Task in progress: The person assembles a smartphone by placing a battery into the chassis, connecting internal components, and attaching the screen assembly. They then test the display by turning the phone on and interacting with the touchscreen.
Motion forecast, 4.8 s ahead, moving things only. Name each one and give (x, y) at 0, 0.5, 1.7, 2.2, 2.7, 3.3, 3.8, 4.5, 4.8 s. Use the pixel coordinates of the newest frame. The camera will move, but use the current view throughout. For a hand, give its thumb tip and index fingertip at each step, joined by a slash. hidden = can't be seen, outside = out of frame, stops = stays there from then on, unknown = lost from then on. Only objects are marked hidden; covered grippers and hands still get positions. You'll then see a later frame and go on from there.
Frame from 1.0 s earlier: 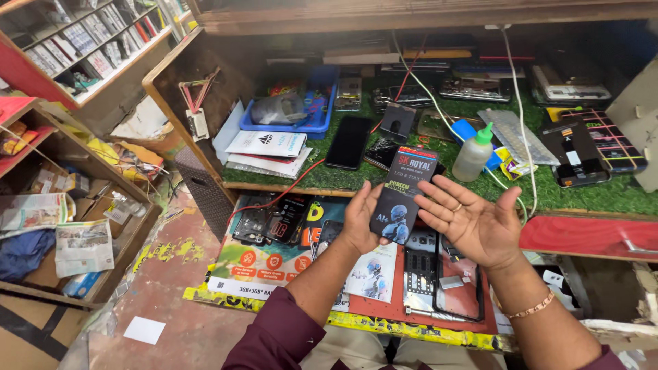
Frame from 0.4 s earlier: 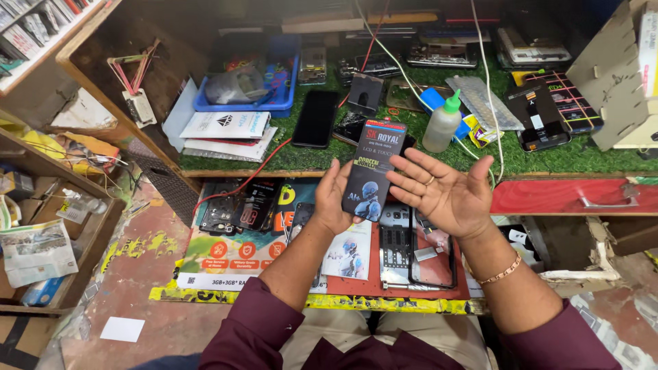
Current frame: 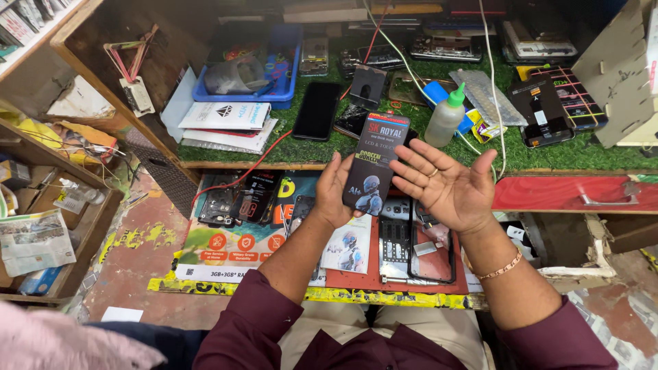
left hand: (335, 149)/(375, 150) (336, 149)/(378, 153) (343, 156)/(382, 157) (344, 157)/(382, 158) (344, 158)/(382, 158) (334, 156)/(381, 153) (334, 156)/(383, 155) (357, 167)/(374, 153) (365, 171)/(369, 146)
right hand: (494, 149)/(412, 143) (457, 146)/(423, 145) (405, 177)/(396, 173) stops

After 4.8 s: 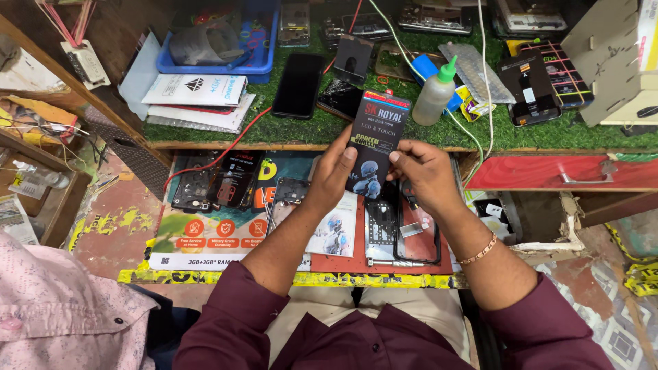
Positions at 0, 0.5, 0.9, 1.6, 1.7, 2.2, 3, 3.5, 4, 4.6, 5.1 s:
open smartphone chassis with screen and battery: (375, 145) (367, 147) (356, 156) (365, 168) (367, 168) (370, 170) (349, 150) (344, 149) (366, 167) stops
left hand: (351, 148)/(355, 121) (375, 174)/(359, 128) (333, 150)/(383, 154) (350, 162)/(385, 168) (352, 164)/(386, 172) (361, 170)/(388, 178) (329, 141)/(372, 138) (324, 136)/(365, 133) (358, 161)/(386, 172) (362, 164)/(387, 175) (362, 166)/(387, 177)
right hand: (393, 155)/(386, 151) (386, 165)/(377, 155) (390, 159)/(394, 153) (386, 159)/(388, 153) (386, 159)/(389, 155) (390, 158)/(396, 157) (372, 170)/(376, 161) (360, 187)/(360, 176) (386, 156)/(391, 151) stops

